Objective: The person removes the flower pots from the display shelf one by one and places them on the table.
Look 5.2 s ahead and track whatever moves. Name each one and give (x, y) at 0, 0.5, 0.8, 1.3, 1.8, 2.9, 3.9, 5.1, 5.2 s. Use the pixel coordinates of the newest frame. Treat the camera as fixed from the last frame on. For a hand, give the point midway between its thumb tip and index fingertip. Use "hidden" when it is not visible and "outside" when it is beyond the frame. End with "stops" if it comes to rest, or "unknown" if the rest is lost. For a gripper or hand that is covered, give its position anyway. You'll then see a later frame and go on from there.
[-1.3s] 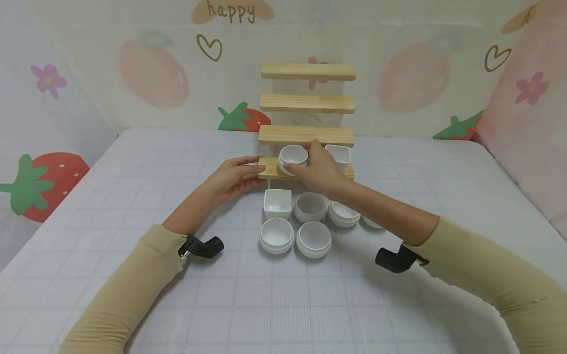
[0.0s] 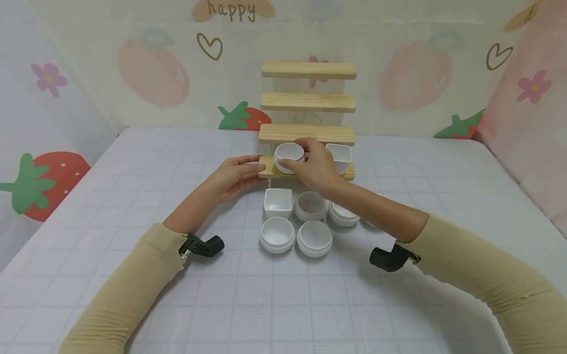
round white flower pot: (289, 157) (288, 162) (290, 164) (298, 172) (306, 181) (330, 202) (348, 215) (356, 233) (356, 234)
right hand: (285, 153) (282, 158) (284, 161) (291, 167) (299, 177) (321, 196) (339, 209) (345, 227) (346, 228)

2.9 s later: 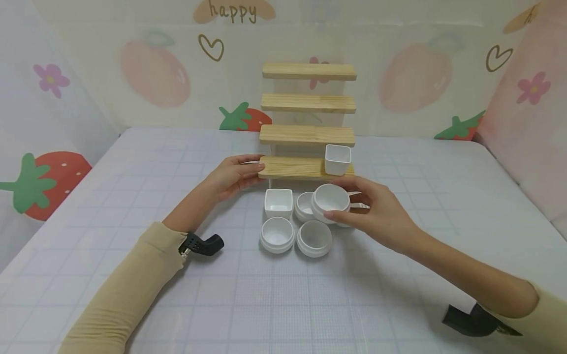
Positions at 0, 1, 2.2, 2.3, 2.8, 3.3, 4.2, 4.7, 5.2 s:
round white flower pot: (330, 203) (349, 215) (356, 233) (356, 234) (356, 240) stops
right hand: (321, 196) (339, 210) (346, 227) (346, 228) (345, 233) (343, 234) (342, 234) (348, 227) (351, 212)

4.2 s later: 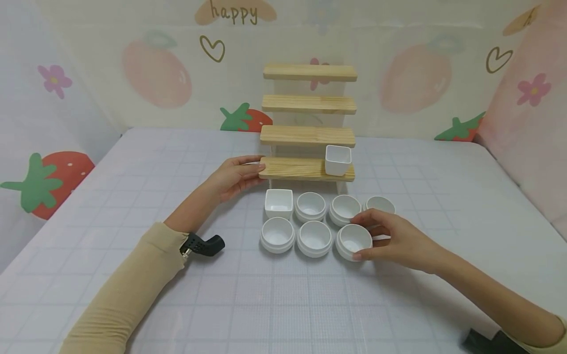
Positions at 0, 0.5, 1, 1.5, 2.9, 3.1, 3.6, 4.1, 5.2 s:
right hand: (342, 234) (348, 227) (351, 212) (351, 198) (341, 156) (340, 150) (338, 140) (341, 138) (339, 149)

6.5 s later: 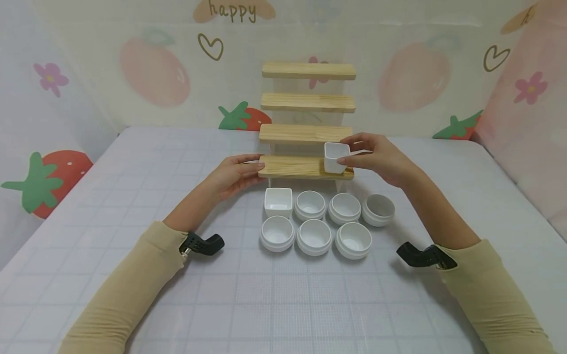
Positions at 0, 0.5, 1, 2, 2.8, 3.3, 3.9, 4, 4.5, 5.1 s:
square white flower pot: (337, 157) (337, 156) (340, 157) (348, 167) (358, 179) (367, 188) (380, 201) (383, 204) (396, 217) (392, 232)
right hand: (333, 154) (334, 153) (335, 153) (343, 162) (352, 172) (360, 182) (373, 195) (377, 197) (390, 211) (386, 226)

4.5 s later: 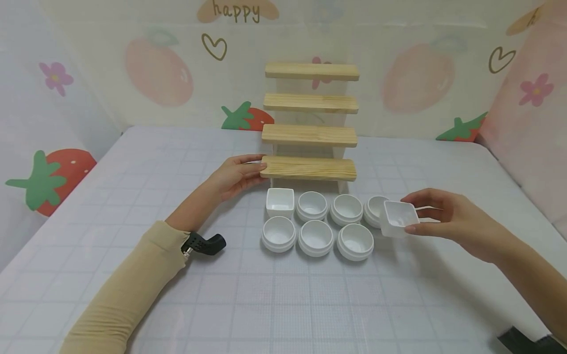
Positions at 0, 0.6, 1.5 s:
square white flower pot: (399, 218) (394, 234) hidden
right hand: (393, 213) (388, 228) unknown

